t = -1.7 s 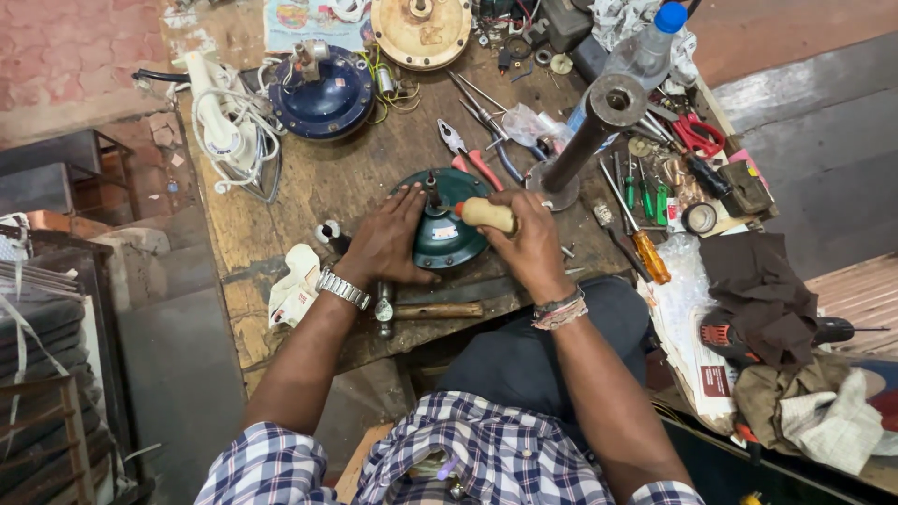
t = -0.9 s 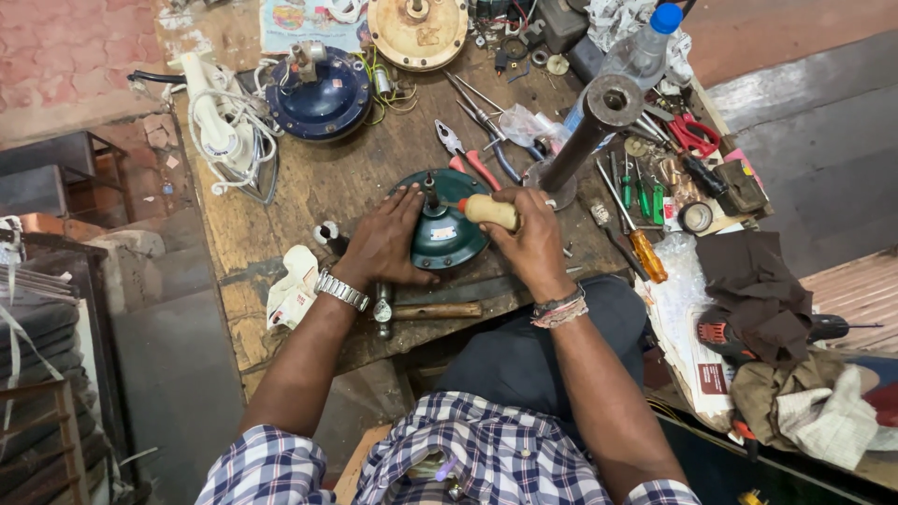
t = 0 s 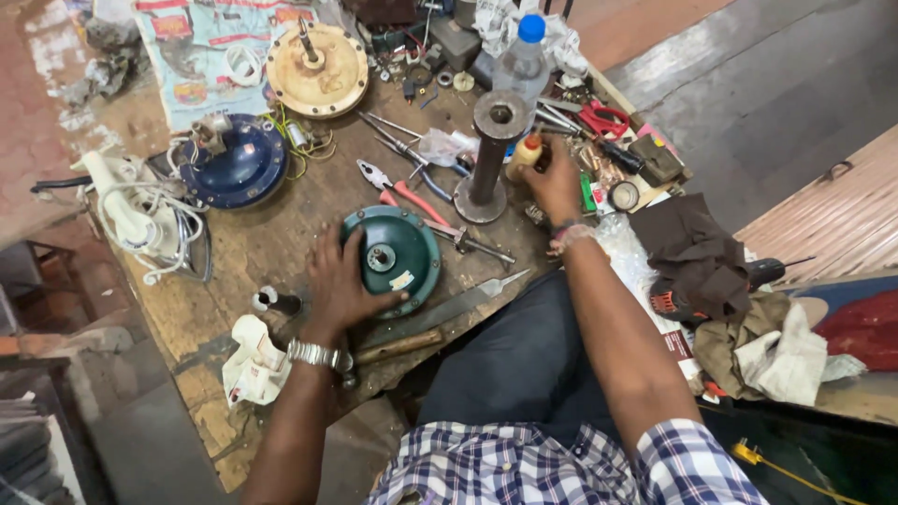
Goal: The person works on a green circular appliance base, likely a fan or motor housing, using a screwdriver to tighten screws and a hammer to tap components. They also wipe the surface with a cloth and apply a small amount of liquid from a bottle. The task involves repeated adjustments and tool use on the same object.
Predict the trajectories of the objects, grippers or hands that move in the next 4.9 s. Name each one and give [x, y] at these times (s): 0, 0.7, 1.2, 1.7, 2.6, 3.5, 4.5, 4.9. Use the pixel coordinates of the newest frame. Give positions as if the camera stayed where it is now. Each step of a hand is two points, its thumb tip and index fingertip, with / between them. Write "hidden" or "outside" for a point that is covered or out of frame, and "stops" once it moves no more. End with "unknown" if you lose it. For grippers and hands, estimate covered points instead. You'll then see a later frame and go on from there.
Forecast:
small oil bottle with red cap: [525, 156] [503, 155] stops
orange-handled screwdriver: hidden [576, 216] [554, 206] [461, 213] [459, 212] [432, 188] [481, 234] [472, 227]
left hand: [403, 301]/[359, 229] [410, 285]/[358, 213] [424, 278]/[356, 223] [424, 280]/[356, 223] [424, 281]/[357, 224] [351, 209]/[350, 218] [339, 252]/[328, 243] [334, 231]/[334, 217]
right hand: [520, 171]/[540, 140] [588, 231]/[590, 209] [558, 200]/[596, 163] [477, 209]/[499, 169] [470, 202]/[494, 161] [459, 166]/[456, 183] [532, 187]/[520, 201] [513, 186]/[503, 200]

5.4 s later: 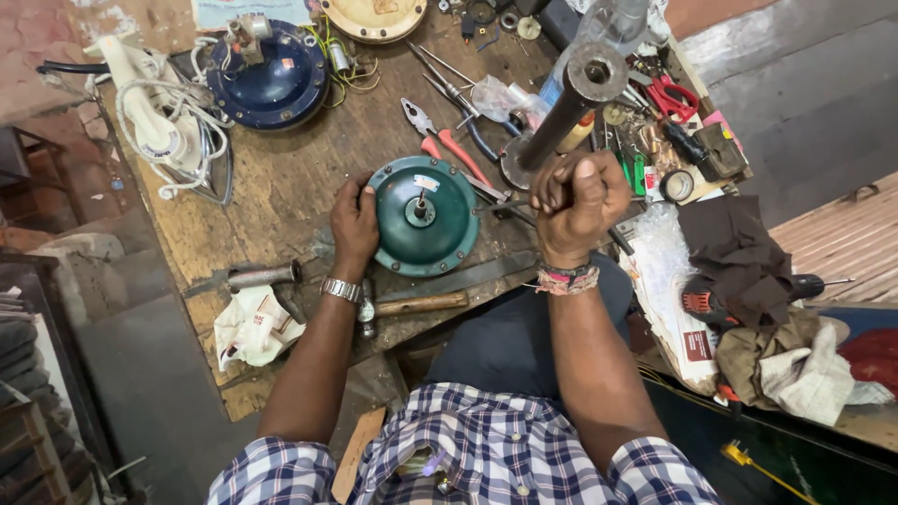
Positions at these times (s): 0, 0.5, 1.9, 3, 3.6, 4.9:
orange-handled screwdriver: [537, 201] [535, 200] [503, 173] [518, 213] [508, 215] [511, 187]
left hand: [367, 188]/[368, 175] [366, 187]/[368, 174] [373, 167]/[373, 175] [363, 186]/[366, 175] stops
right hand: [590, 163]/[568, 179] [596, 160]/[572, 177] [520, 127]/[516, 138] [562, 180]/[546, 190] [546, 181]/[534, 190] [561, 142]/[553, 157]

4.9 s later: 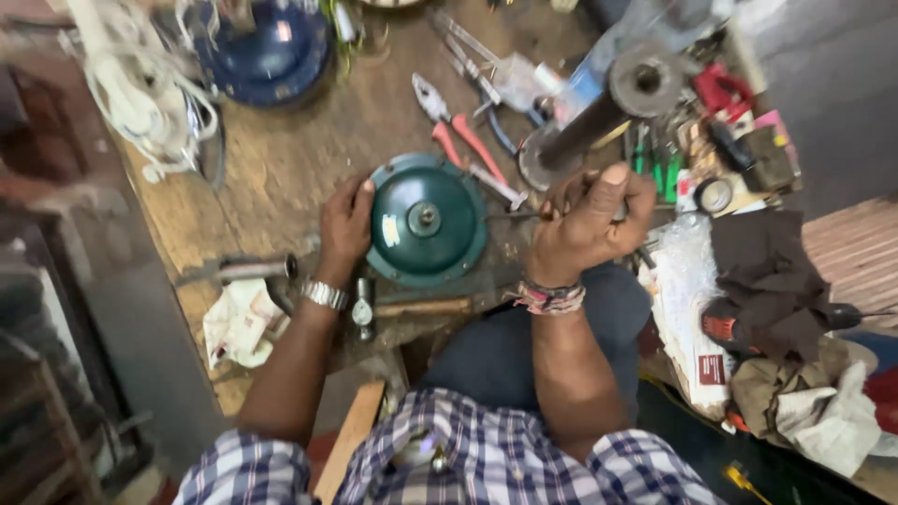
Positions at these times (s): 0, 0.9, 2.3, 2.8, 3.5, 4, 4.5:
green fan motor housing: [425, 220] [420, 235] [418, 233] [418, 233] [418, 233] [416, 244] [452, 302]
orange-handled screwdriver: [544, 213] [717, 241] [660, 224] stops
short metal tube: [258, 268] [258, 268] [258, 268] [286, 261] [279, 305] [300, 309] [300, 309]
crumpled white cloth with red print: [243, 323] [243, 323] [243, 323] [243, 323] [282, 286] [290, 335] [290, 335]
left hand: [368, 183]/[373, 172] [390, 234]/[383, 204] [334, 231]/[272, 208] [317, 269]/[273, 226] [315, 326]/[297, 287] [409, 252]/[397, 221] [503, 309]/[468, 303]
right hand: [617, 173]/[603, 187] [733, 281]/[745, 261] [494, 283]/[487, 265] [492, 283]/[486, 266] [490, 284]/[484, 267] [466, 271]/[479, 241] [469, 231]/[458, 209]

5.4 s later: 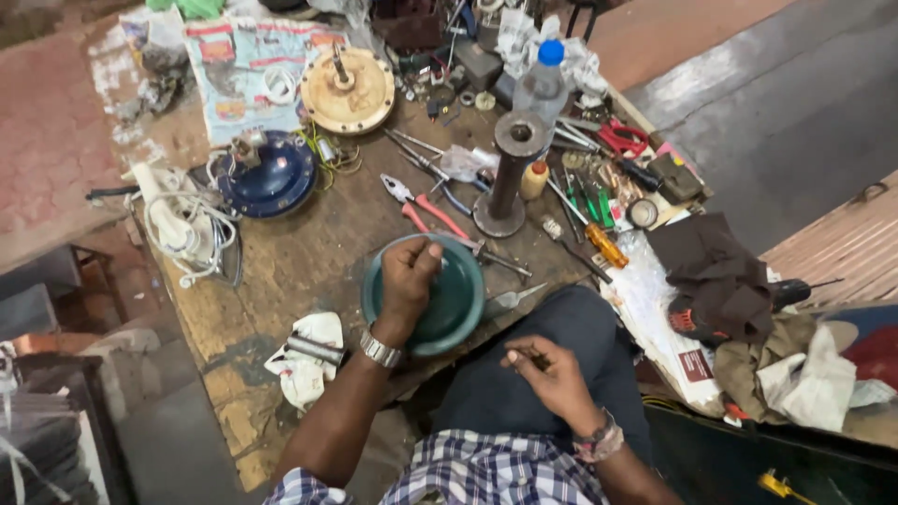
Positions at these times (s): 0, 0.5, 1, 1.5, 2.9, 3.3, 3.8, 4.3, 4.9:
green fan motor housing: [424, 293] [415, 288] [410, 280] [409, 279] [406, 264] [399, 269] [404, 276] stops
wooden-handled hammer: [403, 356] [403, 356] [403, 356] [403, 356] [527, 312] [503, 271] [488, 338] [418, 365] [411, 347]
left hand: [437, 248]/[433, 272] [430, 239]/[426, 263] [430, 234]/[419, 258] [433, 234]/[418, 256] [407, 247]/[384, 224] [400, 244]/[381, 224] [410, 261]/[381, 237] [415, 275]/[392, 239] [410, 260]/[397, 257]
right hand: [513, 356]/[509, 348] [501, 361]/[501, 352] [502, 363]/[503, 355] [490, 362]/[488, 351] [527, 335]/[526, 333] [510, 280]/[509, 294] [505, 362]/[503, 334] [454, 359]/[438, 334] [456, 323]/[456, 278]

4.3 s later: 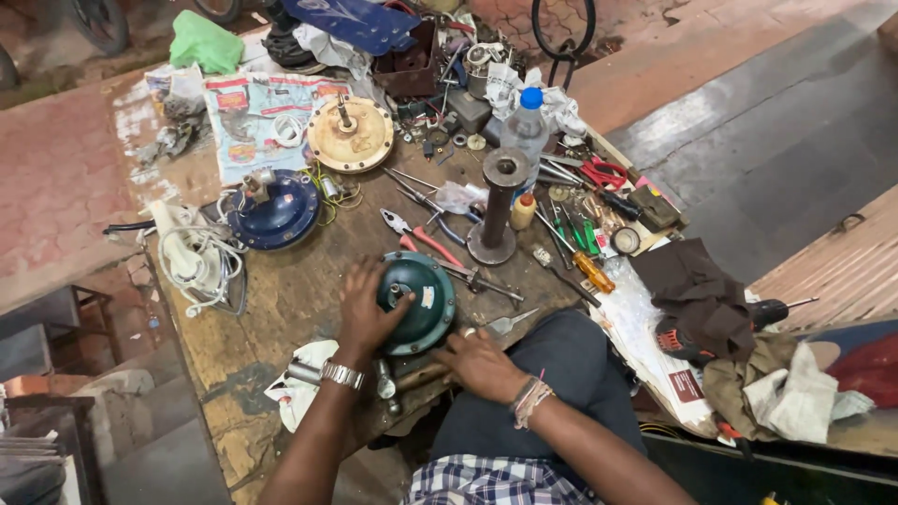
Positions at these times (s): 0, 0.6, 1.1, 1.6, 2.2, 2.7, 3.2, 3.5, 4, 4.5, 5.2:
green fan motor housing: [406, 302] [403, 294] [403, 291] [406, 294] [399, 295] [397, 293] [398, 301] [400, 280] [398, 297] [400, 298] [406, 303]
small green screwdriver: [558, 224] [558, 224] [558, 224] [558, 224] [558, 224] [561, 222] [562, 213] [503, 292] [444, 277] [430, 272] [437, 277]
left hand: [412, 297]/[390, 263] [407, 282]/[395, 278] [408, 312]/[370, 275] [403, 291]/[403, 274] [405, 282]/[384, 289] [398, 289]/[395, 278] [400, 297]/[399, 281] [398, 279]/[396, 260] [404, 275]/[404, 265] stops
right hand: [449, 380]/[434, 356] [451, 345]/[451, 301] [451, 341]/[457, 299] [456, 337]/[455, 308] [460, 331]/[457, 312] [558, 227]/[565, 225] [562, 223]/[572, 215] [500, 298]/[502, 280] [425, 276]/[428, 258] [418, 268]/[421, 264] [416, 278]/[416, 272]

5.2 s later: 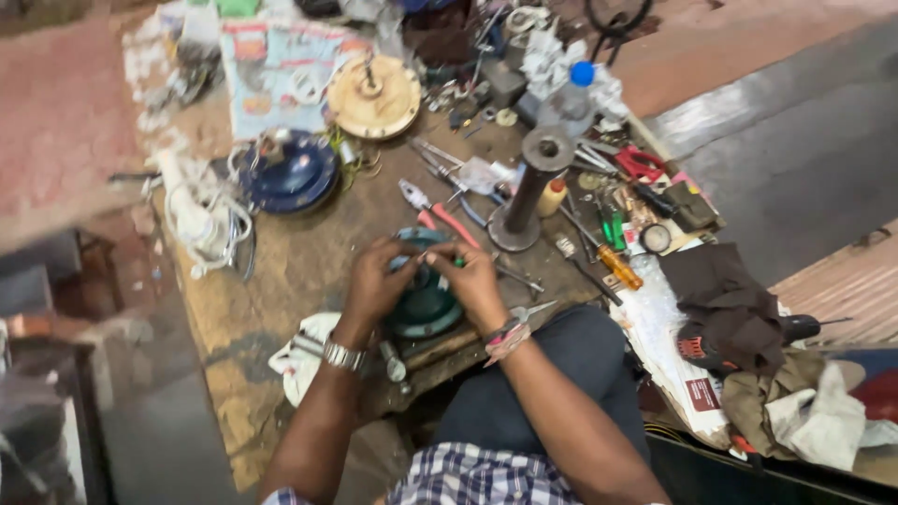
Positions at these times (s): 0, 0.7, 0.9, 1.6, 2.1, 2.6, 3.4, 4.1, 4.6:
small green screwdriver: [453, 260] [447, 258] [447, 259] [456, 264] [446, 272] [445, 263] [443, 275] [487, 250] [494, 317]
left hand: [418, 260]/[417, 250] [421, 264]/[419, 259] [425, 263]/[422, 257] [418, 263]/[416, 255] [410, 258]/[406, 254] [411, 265]/[412, 261] [400, 256]/[404, 254] [391, 256]/[383, 252] [418, 268]/[418, 258]
right hand: [431, 258]/[430, 252] [433, 259]/[435, 275] [433, 260]/[439, 270] [432, 266]/[431, 256] [425, 273]/[430, 272] [423, 265]/[424, 252] [428, 274]/[435, 266] [469, 245]/[465, 249] [472, 307]/[475, 313]

